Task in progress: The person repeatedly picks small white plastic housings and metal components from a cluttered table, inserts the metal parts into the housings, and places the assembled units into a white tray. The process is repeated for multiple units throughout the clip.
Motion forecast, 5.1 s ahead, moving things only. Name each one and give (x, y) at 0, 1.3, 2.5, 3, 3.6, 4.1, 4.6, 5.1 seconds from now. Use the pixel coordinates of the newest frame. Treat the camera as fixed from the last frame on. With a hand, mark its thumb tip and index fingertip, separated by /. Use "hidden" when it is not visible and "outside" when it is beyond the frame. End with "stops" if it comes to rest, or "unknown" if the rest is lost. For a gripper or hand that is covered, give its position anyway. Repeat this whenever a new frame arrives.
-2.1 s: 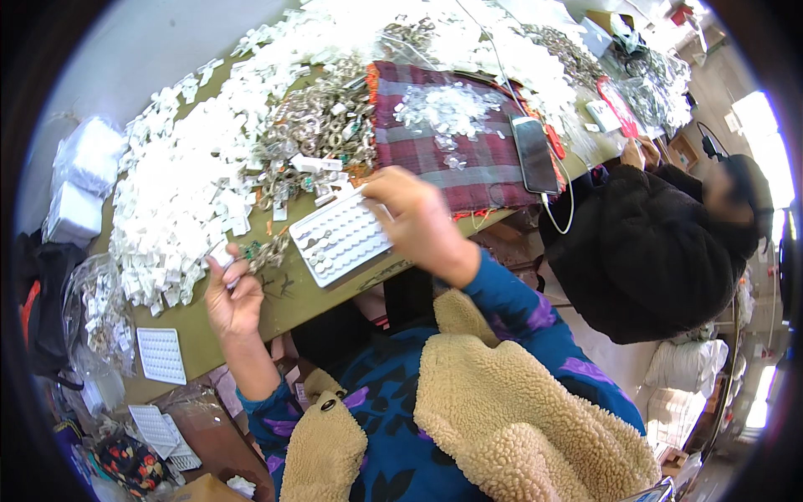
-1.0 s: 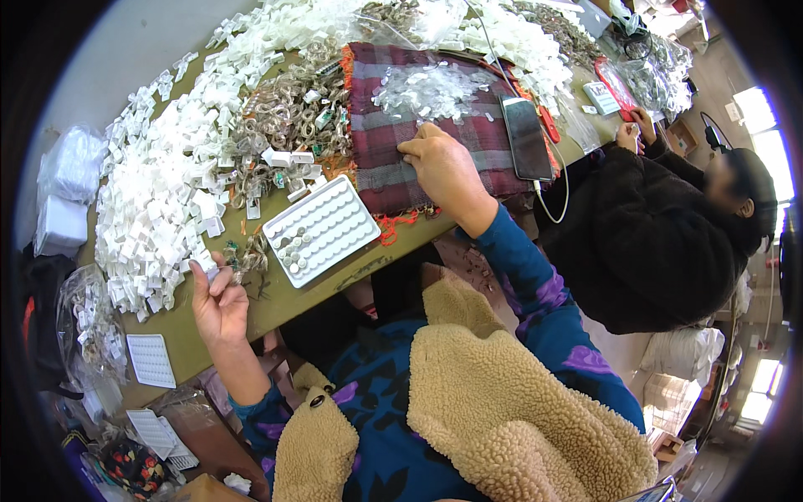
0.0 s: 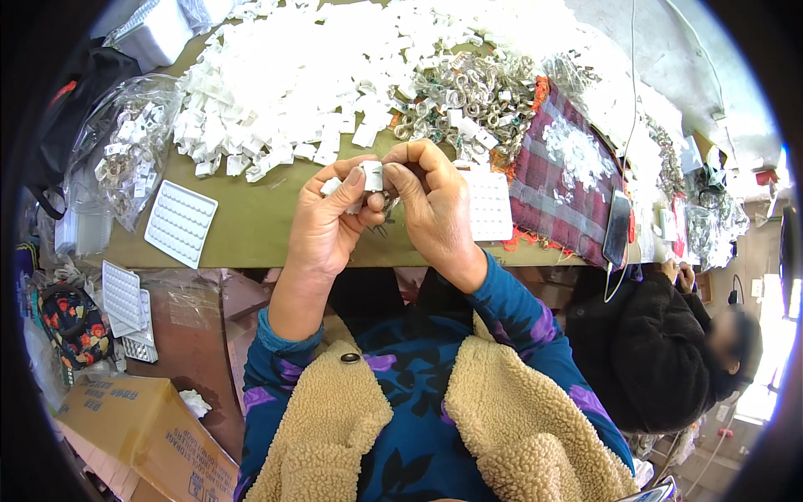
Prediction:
white plastic housing: (371, 176) (296, 162) (318, 191) hidden hidden hidden hidden hidden
white plastic housing: hidden hidden hidden hidden hidden (323, 163) (335, 182) (307, 173)
green circuit board with metal strip: hidden hidden (424, 133) (409, 139) (408, 147) (401, 153) (399, 157) (313, 164)
left hand: (352, 172)/(369, 159) (279, 160)/(304, 142) (341, 179)/(345, 156) (112, 127)/(90, 117) (325, 148)/(318, 149) (319, 175)/(319, 158) (320, 201)/(322, 187) (298, 173)/(300, 156)
right hand: (386, 169)/(389, 166) (387, 203)/(389, 193) (427, 136)/(421, 134) (410, 144)/(412, 139) (407, 152)/(408, 145) (401, 160)/(401, 153) (397, 164)/(400, 156) (321, 159)/(323, 158)

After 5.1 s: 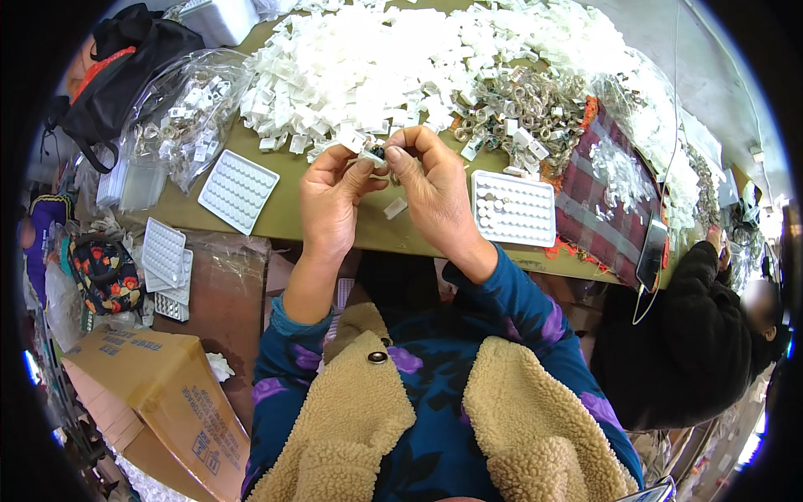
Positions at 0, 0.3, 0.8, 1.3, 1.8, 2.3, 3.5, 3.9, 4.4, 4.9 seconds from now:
white plastic housing: (371, 159) (373, 165) (363, 168) (346, 159) (342, 165) (346, 166) (406, 167) (380, 148) (383, 157) (412, 164)
green circuit board with metal strip: (380, 151) (375, 156) (361, 166) hidden hidden hidden hidden hidden hidden hidden
left hand: (364, 159)/(366, 144) (354, 164)/(363, 153) (345, 166)/(354, 157) (362, 165)/(353, 150) (350, 166)/(349, 158) (353, 167)/(354, 157) (395, 171)/(397, 159) (363, 145)/(378, 135) (366, 161)/(383, 147) (397, 174)/(414, 165)
right hand: (389, 147)/(389, 147) (382, 150)/(381, 156) (374, 181)/(373, 165) (380, 176)/(377, 150) (381, 180)/(383, 176) (384, 174)/(387, 176) (419, 181)/(430, 171) (513, 201)/(514, 196) (497, 191)/(502, 184) (494, 186)/(490, 178)

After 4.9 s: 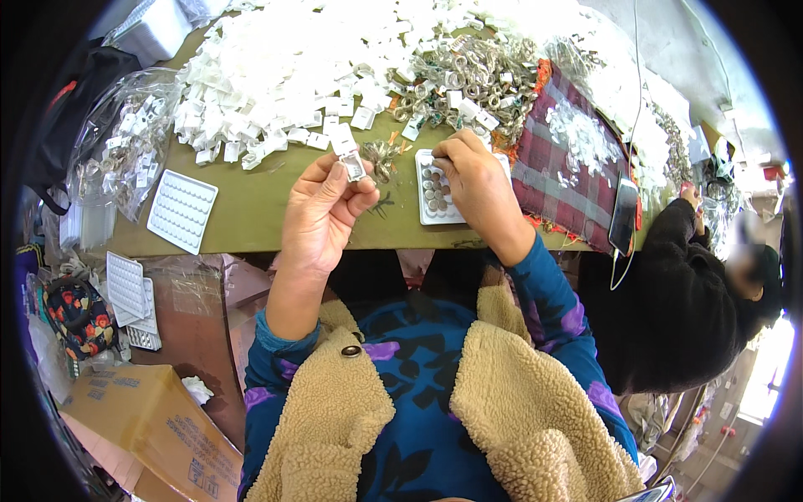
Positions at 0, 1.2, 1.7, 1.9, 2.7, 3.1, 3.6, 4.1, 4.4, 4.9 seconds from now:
white plastic housing: (348, 154) (337, 159) (347, 148) (353, 149) (328, 155) (349, 135) (339, 146) (308, 141) (293, 139) (296, 141)
left hand: (332, 167)/(350, 155) (332, 160)/(342, 153) (336, 160)/(347, 150) (338, 164)/(352, 154) (318, 158)/(328, 148) (338, 143)/(353, 139) (321, 140)/(336, 145) (318, 139)/(325, 139) (276, 132)/(306, 137) (277, 135)/(308, 140)
right hand: (442, 165)/(436, 156) (452, 164)/(449, 158) (418, 158)/(425, 150) (371, 164)/(373, 156) (348, 166)/(339, 131) (339, 123)/(350, 124) (351, 172)/(347, 146) (359, 170)/(354, 146) (528, 193)/(531, 183) (541, 168)/(539, 163)

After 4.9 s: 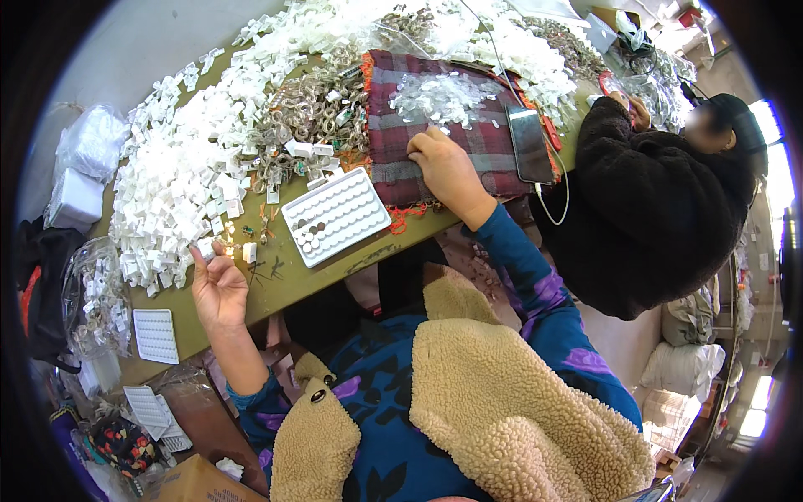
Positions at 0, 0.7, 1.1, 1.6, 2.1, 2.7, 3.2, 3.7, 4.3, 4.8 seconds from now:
white plastic housing: (205, 248) (236, 252) (243, 254) (250, 256) (196, 278) (216, 275) (122, 295) hidden hidden hidden
green circuit board with metal strip: hidden hidden hidden hidden hidden hidden hidden hidden (270, 295) (290, 315)
left hand: (189, 251)/(212, 243) (218, 257)/(228, 239) (230, 255)/(241, 244) (236, 255)/(247, 243) (187, 277)/(193, 266) (225, 271)/(224, 254) (135, 280)/(123, 280) (264, 235)/(253, 230) (269, 292)/(259, 288) (293, 324)/(278, 313)
right hand: (414, 153)/(410, 150) (256, 246)/(214, 230) (261, 252)/(223, 251) (256, 250)/(248, 245) (254, 271)/(241, 245) (250, 262)/(245, 259) (283, 264)/(270, 256) (313, 331)/(305, 326) (268, 291)/(258, 278) (294, 312)/(291, 308)

